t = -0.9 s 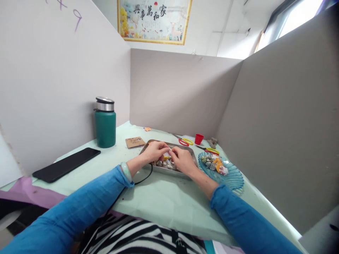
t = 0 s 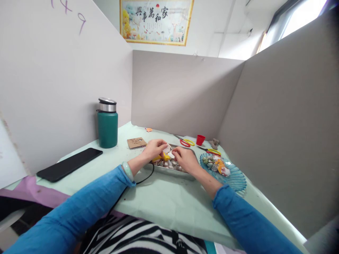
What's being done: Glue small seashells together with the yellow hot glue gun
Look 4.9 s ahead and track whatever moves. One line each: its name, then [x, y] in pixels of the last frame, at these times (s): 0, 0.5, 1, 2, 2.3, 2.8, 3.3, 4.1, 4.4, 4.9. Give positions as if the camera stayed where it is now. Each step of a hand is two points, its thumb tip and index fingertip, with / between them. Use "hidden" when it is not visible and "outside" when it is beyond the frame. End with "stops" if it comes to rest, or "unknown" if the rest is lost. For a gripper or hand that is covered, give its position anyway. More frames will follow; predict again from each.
yellow hot glue gun: [162, 157] [159, 153] [161, 153] [184, 141] [193, 137] [189, 142] [184, 145] [182, 145] stops
small white seashell: [167, 149] [159, 143] [162, 146] [183, 143] [175, 142] [168, 142] stops
left hand: [168, 146]/[167, 148] [160, 141]/[160, 143] [160, 143]/[161, 145] [182, 139]/[182, 140] [176, 139]/[175, 140] [168, 140]/[165, 140] stops
right hand: [174, 152]/[172, 153] [163, 160]/[168, 156] [164, 156]/[169, 159] [178, 138]/[173, 141] [186, 140]/[183, 139] [182, 147]/[184, 154] [178, 151]/[177, 155] [177, 151]/[180, 159] stops

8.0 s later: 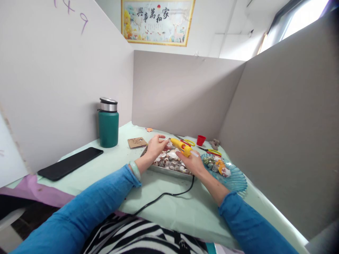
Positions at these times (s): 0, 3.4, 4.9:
yellow hot glue gun: [181, 147] hidden [173, 163]
left hand: [170, 140]/[166, 138] [170, 140]/[166, 138] [175, 143]/[172, 142]

